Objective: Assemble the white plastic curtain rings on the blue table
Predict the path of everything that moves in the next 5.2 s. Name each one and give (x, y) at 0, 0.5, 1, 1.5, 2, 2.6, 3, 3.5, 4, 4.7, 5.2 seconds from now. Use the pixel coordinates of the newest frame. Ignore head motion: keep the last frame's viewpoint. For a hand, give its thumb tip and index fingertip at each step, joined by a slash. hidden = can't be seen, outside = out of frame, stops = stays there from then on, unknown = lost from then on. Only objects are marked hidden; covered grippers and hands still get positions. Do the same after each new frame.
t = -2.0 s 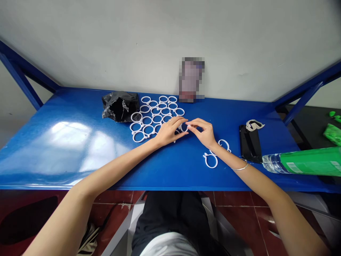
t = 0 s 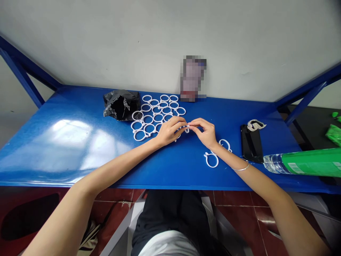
left hand: (187, 127)/(187, 126) (186, 127)/(187, 126) (186, 127)/(188, 125) (186, 127)/(188, 125) (186, 128)/(187, 126) (186, 127)/(187, 125) (188, 129)/(187, 125) (186, 123)/(185, 124) (185, 125)/(187, 120) (185, 125)/(190, 118) (184, 125)/(192, 117)
right hand: (189, 126)/(187, 126) (187, 126)/(187, 126) (188, 126)/(188, 127) (188, 126)/(188, 127) (188, 126)/(188, 127) (188, 126)/(188, 128) (189, 125)/(190, 124) (191, 122)/(189, 117) stops

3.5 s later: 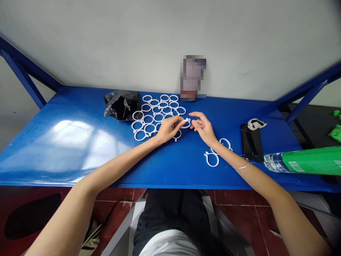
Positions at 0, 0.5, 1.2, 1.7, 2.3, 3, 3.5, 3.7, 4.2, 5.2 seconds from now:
left hand: (186, 122)/(185, 123) (185, 124)/(187, 119) (185, 125)/(190, 118) (184, 125)/(192, 117) (182, 125)/(192, 119) (182, 125)/(191, 119) (182, 125)/(191, 120) (183, 125)/(192, 118) (188, 130)/(187, 126) (189, 128)/(185, 114)

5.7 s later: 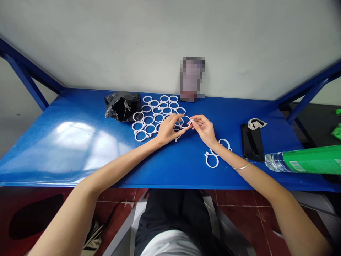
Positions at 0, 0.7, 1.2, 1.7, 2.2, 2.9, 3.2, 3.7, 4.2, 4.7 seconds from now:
left hand: (188, 127)/(185, 116) (187, 128)/(185, 117) (188, 128)/(184, 118) (188, 128)/(184, 121) (183, 122)/(184, 123) (190, 130)/(186, 115) stops

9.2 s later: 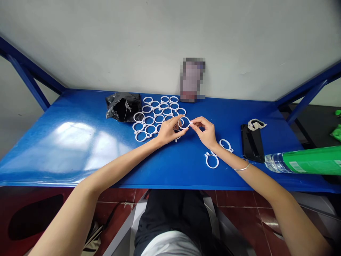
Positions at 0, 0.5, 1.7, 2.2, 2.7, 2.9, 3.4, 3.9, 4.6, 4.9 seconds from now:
white plastic curtain ring: (184, 123) (184, 123) (185, 122) (184, 121) (184, 128) (186, 128) (191, 122) (191, 125) (193, 127) (194, 130)
left hand: (187, 128)/(185, 116) (188, 129)/(185, 116) (188, 128)/(186, 113) (187, 127)/(185, 113) (187, 131)/(181, 120) (191, 132)/(186, 121) (194, 126)/(189, 114) (193, 129)/(188, 119) (200, 132)/(197, 118) (201, 134)/(195, 124)
right hand: (190, 124)/(190, 125) (190, 124)/(190, 124) (191, 123)/(191, 122) (192, 123)/(191, 123) (191, 130)/(189, 128) (194, 130)/(191, 128) (199, 125)/(196, 123) (197, 126)/(195, 124) (196, 130)/(194, 127) (195, 130)/(192, 128)

